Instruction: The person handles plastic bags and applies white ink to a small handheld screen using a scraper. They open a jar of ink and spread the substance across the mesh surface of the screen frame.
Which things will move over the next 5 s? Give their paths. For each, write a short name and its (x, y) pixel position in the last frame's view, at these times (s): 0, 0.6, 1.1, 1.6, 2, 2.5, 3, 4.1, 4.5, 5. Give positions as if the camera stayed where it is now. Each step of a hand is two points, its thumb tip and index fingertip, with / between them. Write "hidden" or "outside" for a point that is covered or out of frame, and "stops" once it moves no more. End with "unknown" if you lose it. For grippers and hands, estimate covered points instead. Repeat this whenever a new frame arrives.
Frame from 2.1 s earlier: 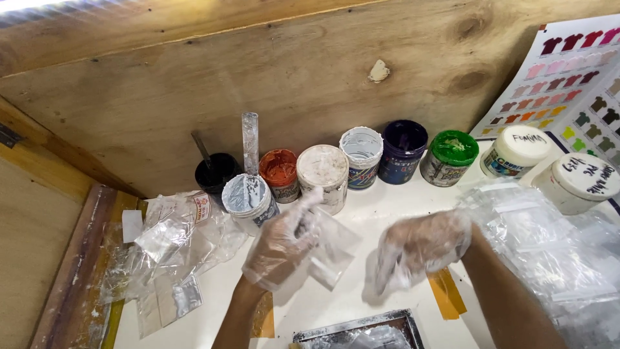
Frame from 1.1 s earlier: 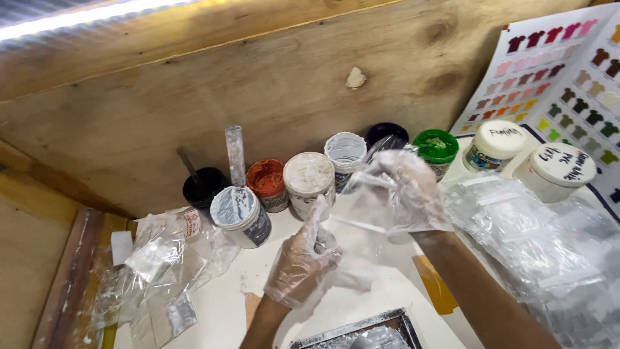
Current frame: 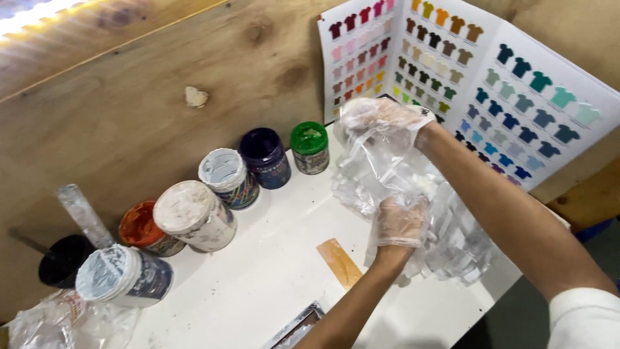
clear plastic bag strip with white printed bars: (387, 170) (395, 191) (385, 183) stops
clear plastic bag strip: hidden hidden hidden hidden hidden hidden outside outside outside (218, 303)
left hand: (435, 200)/(421, 206) (447, 224)/(438, 244) (430, 218)/(408, 221) (323, 210)/(320, 203) (188, 277)/(183, 276) outside outside outside outside (161, 341)/(158, 330)
right hand: (351, 128)/(346, 122) (355, 154)/(357, 144) (366, 131)/(382, 122) (259, 128)/(265, 106) (174, 206)/(181, 208) outside/(23, 344) outside/(78, 347) outside (90, 319)/(128, 311) (253, 257)/(264, 259)

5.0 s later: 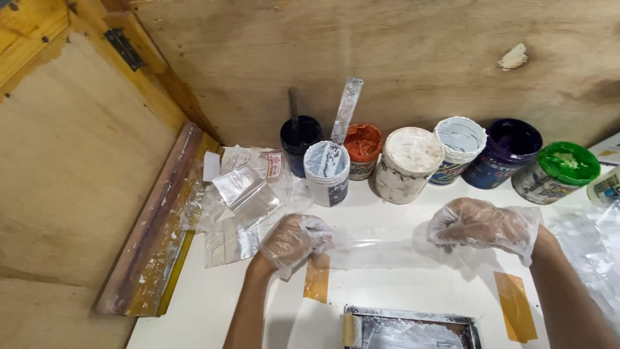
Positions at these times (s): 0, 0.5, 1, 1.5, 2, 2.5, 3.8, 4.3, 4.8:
clear plastic bag strip: (380, 248) (401, 255) (401, 263) (406, 264) (410, 264) (410, 269) (415, 271) (418, 269) (416, 275)
left hand: (320, 240)/(321, 230) (350, 239)/(350, 236) (346, 245)/(344, 245) (341, 240)/(339, 243) (341, 240)/(337, 244) (339, 237)/(336, 237) (342, 248)/(337, 239) (336, 225)/(335, 209) (392, 264)/(381, 252)
right hand: (437, 237)/(443, 245) (486, 244)/(472, 238) (469, 251)/(466, 258) (434, 297)/(430, 304) (481, 272)/(479, 280) (530, 264)/(479, 236) (503, 263)/(499, 260) (498, 198)/(508, 190) (436, 238)/(436, 238)

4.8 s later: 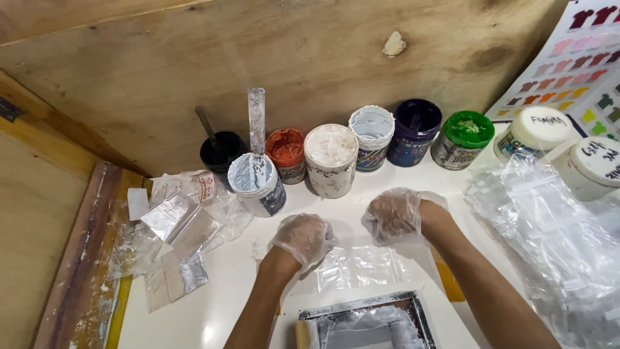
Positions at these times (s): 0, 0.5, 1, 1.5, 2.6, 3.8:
clear plastic bag strip: (358, 266) (359, 265) (355, 265) (353, 264) (367, 253) (367, 253)
small screen printing frame: (363, 328) (363, 328) (363, 328) (363, 328) (363, 328) (368, 252)
small yellow-handled scraper: (305, 334) (305, 334) (305, 334) (305, 334) (305, 334) (355, 178)
left hand: (337, 260)/(328, 250) (331, 242)/(328, 246) (305, 251)/(305, 247) (292, 256)/(287, 256) (291, 248)/(290, 230) (289, 194)/(280, 197)
right hand: (369, 226)/(371, 226) (395, 229)/(393, 232) (391, 216)/(392, 221) (395, 208)/(396, 208) (365, 261)/(360, 258) (386, 213)/(392, 212)

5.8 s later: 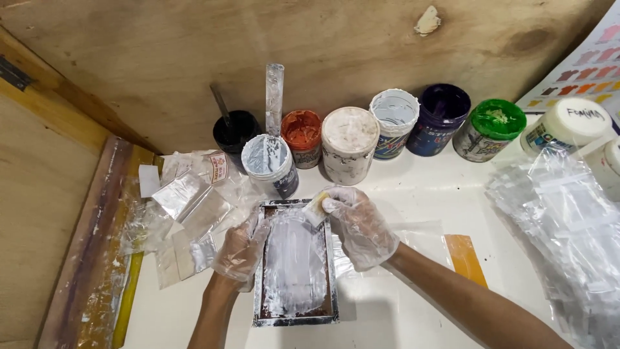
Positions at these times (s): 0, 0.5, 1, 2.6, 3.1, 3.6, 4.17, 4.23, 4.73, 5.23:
small screen printing frame: (295, 262) (296, 261) (298, 261) (300, 263) (294, 262) (299, 260) (297, 261) (292, 260) (226, 255) (294, 255)
small yellow-handled scraper: (317, 207) (323, 200) (317, 205) (294, 221) (287, 259) (297, 268) (343, 210) (343, 211) (349, 210) (370, 188)
left hand: (243, 227)/(256, 229) (247, 237)/(239, 235) (251, 236)/(242, 233) (263, 243)/(254, 242) (232, 242)/(241, 242) (275, 244)/(274, 242) (273, 247)/(256, 248) (272, 254)/(268, 258) (199, 235)/(181, 230) (214, 228)/(205, 233)
right hand: (319, 204)/(315, 214) (326, 192)/(326, 209) (317, 196)/(315, 202) (292, 220)/(299, 218) (317, 250)/(288, 256) (286, 282)/(283, 283) (351, 201)/(350, 206) (350, 201)/(348, 207) (356, 196)/(355, 205) (379, 184)/(365, 186)

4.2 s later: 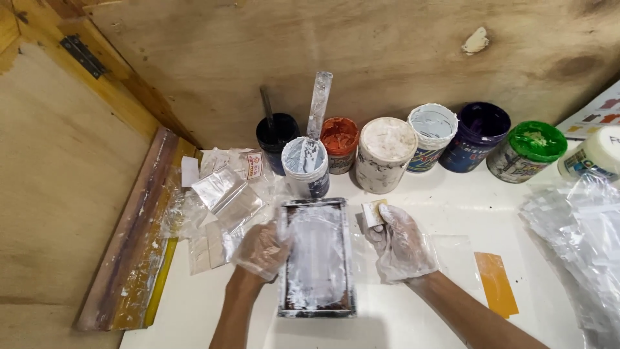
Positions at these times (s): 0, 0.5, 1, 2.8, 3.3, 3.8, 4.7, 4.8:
small screen printing frame: (316, 258) (251, 247) (318, 254) (345, 253) (352, 255) stops
small yellow-handled scraper: (375, 213) (381, 213) (402, 194) (414, 199) (382, 227) (377, 230) (349, 224) (344, 233)
left hand: (298, 250)/(292, 255) (227, 225)/(212, 219) (244, 220)/(237, 223) (307, 223)/(310, 201) (322, 238)/(310, 235) (324, 240)/(310, 235) (308, 232)/(314, 232) (323, 241)/(317, 239)
right hand: (381, 205)/(379, 210) (387, 201)/(385, 209) (410, 191)/(397, 192) (423, 193)/(416, 212) (382, 219)/(384, 230) (375, 252)/(373, 217) (368, 223)/(363, 220) (364, 231)/(360, 229)

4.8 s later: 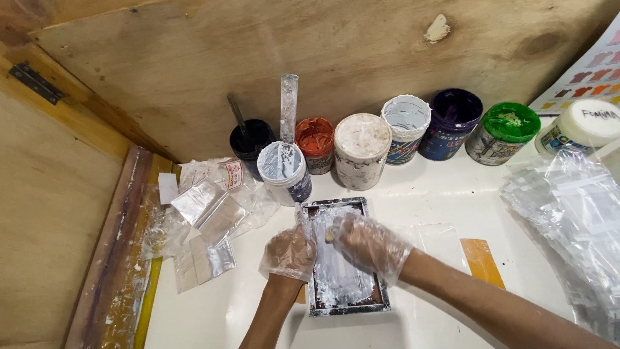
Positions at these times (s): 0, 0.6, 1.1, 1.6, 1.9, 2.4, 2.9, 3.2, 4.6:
small screen printing frame: (344, 256) (342, 256) (344, 258) (346, 256) (347, 258) (346, 256) (278, 264) (262, 256) (383, 255)
small yellow-handled scraper: (331, 235) (346, 297) (363, 232) (352, 252) (355, 222) (382, 203) (391, 201) (400, 197) (400, 194)
left hand: (312, 244)/(307, 242) (311, 238)/(303, 228) (309, 242)/(301, 231) (310, 238)/(304, 236) (312, 242)/(305, 241) (318, 235)/(306, 239) (254, 236)/(253, 223) (233, 237)/(240, 241) (354, 235)/(340, 225)
right hand: (351, 230)/(347, 228) (364, 263)/(354, 266) (363, 232)/(365, 230) (359, 253)/(351, 252) (356, 219)/(351, 213) (384, 198)/(379, 197) (396, 195)/(397, 210) (406, 190)/(403, 210) (396, 184)/(397, 182)

